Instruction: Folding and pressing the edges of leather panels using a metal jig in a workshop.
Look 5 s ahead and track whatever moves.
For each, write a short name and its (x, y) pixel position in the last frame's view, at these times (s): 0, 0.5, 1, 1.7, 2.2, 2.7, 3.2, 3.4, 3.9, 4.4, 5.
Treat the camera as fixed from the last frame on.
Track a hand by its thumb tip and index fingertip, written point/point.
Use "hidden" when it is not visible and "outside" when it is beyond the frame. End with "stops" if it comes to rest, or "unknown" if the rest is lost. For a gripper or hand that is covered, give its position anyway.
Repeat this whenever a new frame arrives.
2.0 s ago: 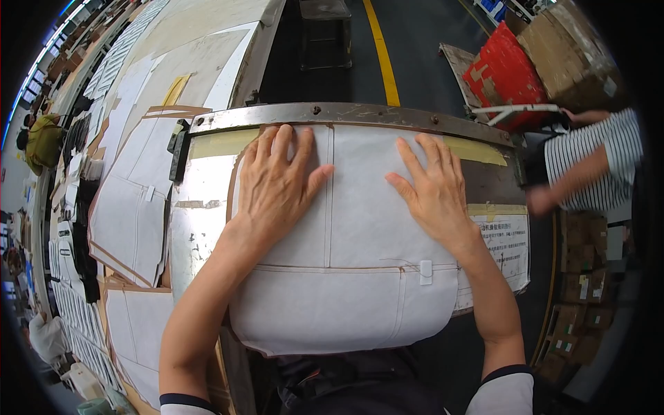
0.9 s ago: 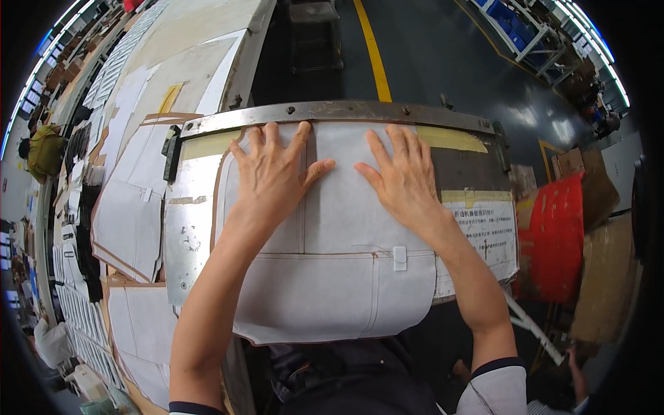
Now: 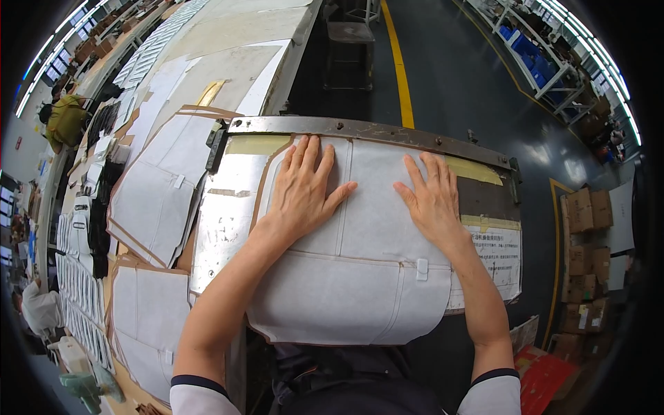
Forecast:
left hand: (354, 187)/(326, 147) (349, 182)/(328, 146) (345, 184)/(328, 148) (329, 184)/(322, 148) (325, 179)/(318, 148) stops
right hand: (396, 187)/(408, 160) (395, 188)/(404, 159) (390, 198)/(404, 163) (373, 192)/(393, 161) (373, 189)/(396, 164) (377, 192)/(396, 163) (382, 184)/(398, 160) (384, 183)/(398, 157) (389, 182)/(403, 160) (385, 196)/(401, 162) (388, 202)/(401, 170)

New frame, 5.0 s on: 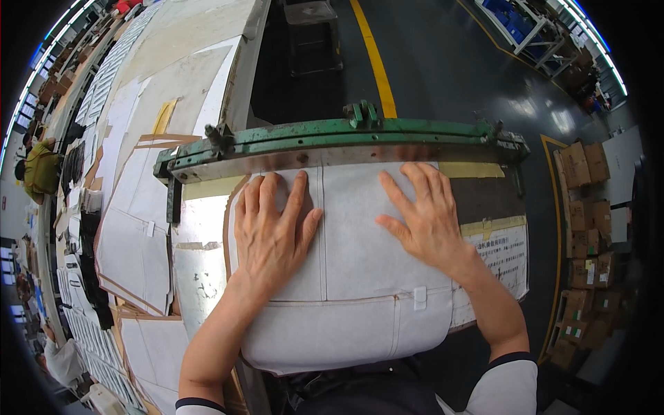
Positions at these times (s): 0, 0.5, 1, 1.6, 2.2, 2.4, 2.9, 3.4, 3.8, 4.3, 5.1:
white leather panel with brown edges: (342, 275) (343, 275) (346, 275) (340, 318) (348, 315) (350, 315) (351, 317) (355, 321) (356, 327) (348, 327) (322, 321)
left hand: (315, 214)/(304, 176) (314, 212)/(304, 176) (309, 209)/(300, 178) (317, 264)/(328, 235) (317, 268)/(349, 234) (317, 271)/(347, 236) (318, 271)/(350, 239) (333, 279)/(368, 243) (360, 281)/(378, 251) (356, 278)/(383, 253) (278, 268)/(283, 246)
right hand: (375, 221)/(386, 179) (376, 218)/(386, 177) (376, 210)/(388, 175) (378, 252)/(376, 233) (376, 254)/(370, 242) (380, 254)/(376, 241) (383, 263)/(382, 254) (403, 267)/(402, 256) (403, 279)/(402, 258) (460, 294)/(462, 276) (303, 236)/(305, 229)

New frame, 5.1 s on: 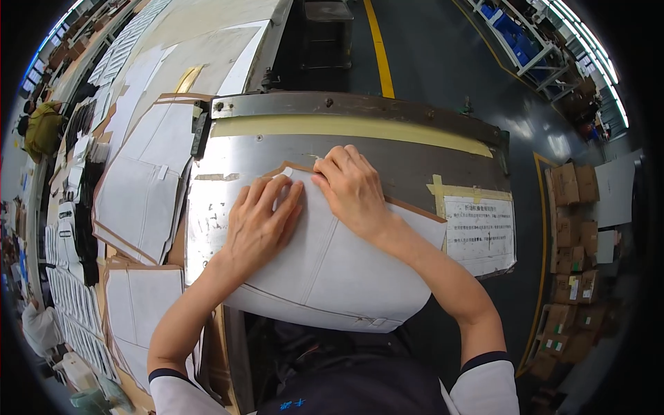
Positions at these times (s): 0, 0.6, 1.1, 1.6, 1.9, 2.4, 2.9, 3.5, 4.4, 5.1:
left hand: (290, 210)/(300, 185) (284, 214)/(293, 174) (273, 210)/(289, 169) (271, 210)/(302, 174) (272, 210)/(294, 173) (292, 212)/(307, 179) (289, 214)/(312, 182) (289, 219)/(319, 186) (298, 221)/(331, 190) (243, 220)/(252, 186)
right hand: (317, 181)/(321, 174) (307, 189)/(308, 180) (334, 193)/(332, 187) (333, 196)/(331, 189) (332, 192)/(331, 189) (337, 207)/(339, 186) (342, 210)/(337, 193) (339, 211)/(338, 191) (340, 211)/(345, 195) (346, 215)/(346, 207)

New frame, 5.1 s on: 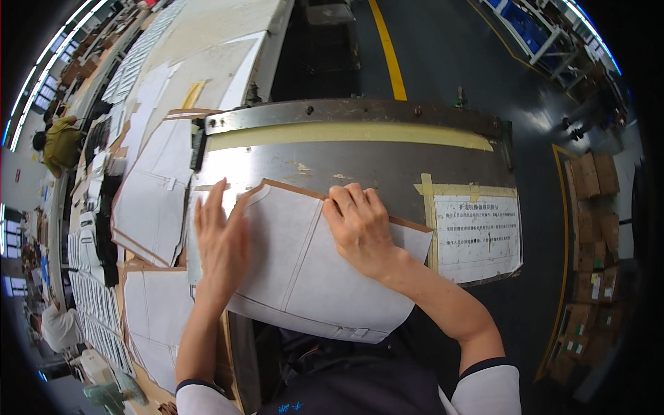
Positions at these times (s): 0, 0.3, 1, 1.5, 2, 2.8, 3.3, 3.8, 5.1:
white leather panel with brown edges: (320, 270) (308, 270) (326, 209) (347, 218) (353, 226) (359, 225) (364, 227) (360, 223) (350, 223)
left hand: (237, 225)/(242, 194) (217, 301)/(197, 285) (391, 91)/(418, 82) (323, 160)/(314, 129) (339, 181)/(324, 141) (322, 167)/(309, 133) (317, 161)/(304, 131) (316, 169)/(302, 133) (323, 164)/(302, 132)
right hand: (333, 218)/(332, 210) (310, 221)/(327, 187) (373, 307)/(373, 298) (396, 290)/(389, 266) (352, 177)/(349, 144) (380, 169)/(389, 138) (375, 160)/(389, 135) (382, 162)/(391, 136) (377, 169)/(387, 135)

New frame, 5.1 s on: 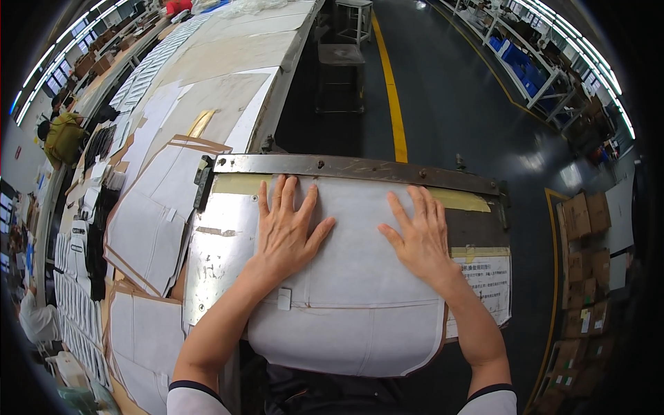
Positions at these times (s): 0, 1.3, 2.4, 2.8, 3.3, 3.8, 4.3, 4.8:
white leather panel with brown edges: (351, 280) (348, 282) (340, 314) (331, 310) (331, 308) (332, 308) (333, 309) (340, 310)
left hand: (329, 221)/(311, 186) (326, 223)/(310, 192) (302, 290)/(287, 251) (295, 289)/(280, 246) (279, 268)/(280, 231) (273, 264)/(294, 232) (284, 267)/(308, 235) (292, 269)/(316, 240)
right hand: (380, 229)/(393, 196) (393, 226)/(403, 200) (313, 253)/(303, 232) (293, 257)/(284, 232) (319, 251)/(307, 233) (321, 252)/(306, 234) (346, 254)/(337, 240) (339, 263)/(331, 249)

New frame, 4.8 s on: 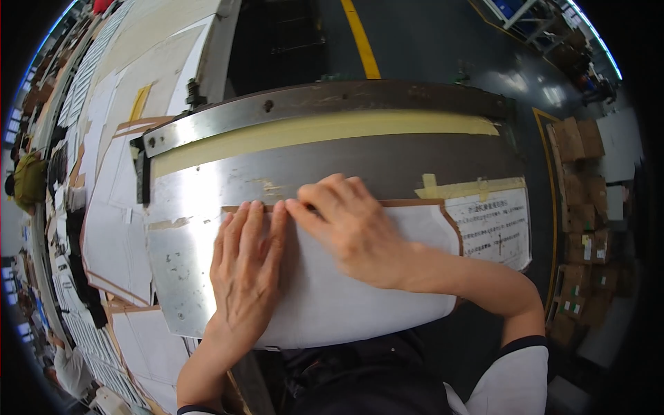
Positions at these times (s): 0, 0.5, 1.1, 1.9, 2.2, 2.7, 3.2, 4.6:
white leather panel with brown edges: (332, 285) (351, 285) (350, 280) (389, 218) (371, 231) (370, 242) (373, 241) (126, 256)
left hand: (261, 246)/(280, 204) (257, 242)/(285, 203) (264, 233)/(276, 195) (251, 299)/(242, 283) (246, 343)/(242, 334) (258, 329)/(269, 330) (268, 326)/(287, 327) (105, 331)/(109, 320)
right hand: (317, 226)/(303, 210) (398, 226)/(386, 201) (442, 310)/(449, 303) (441, 68)/(442, 48) (327, 233)/(308, 221) (292, 296)/(263, 290) (290, 293)/(258, 294) (210, 184)/(219, 182)

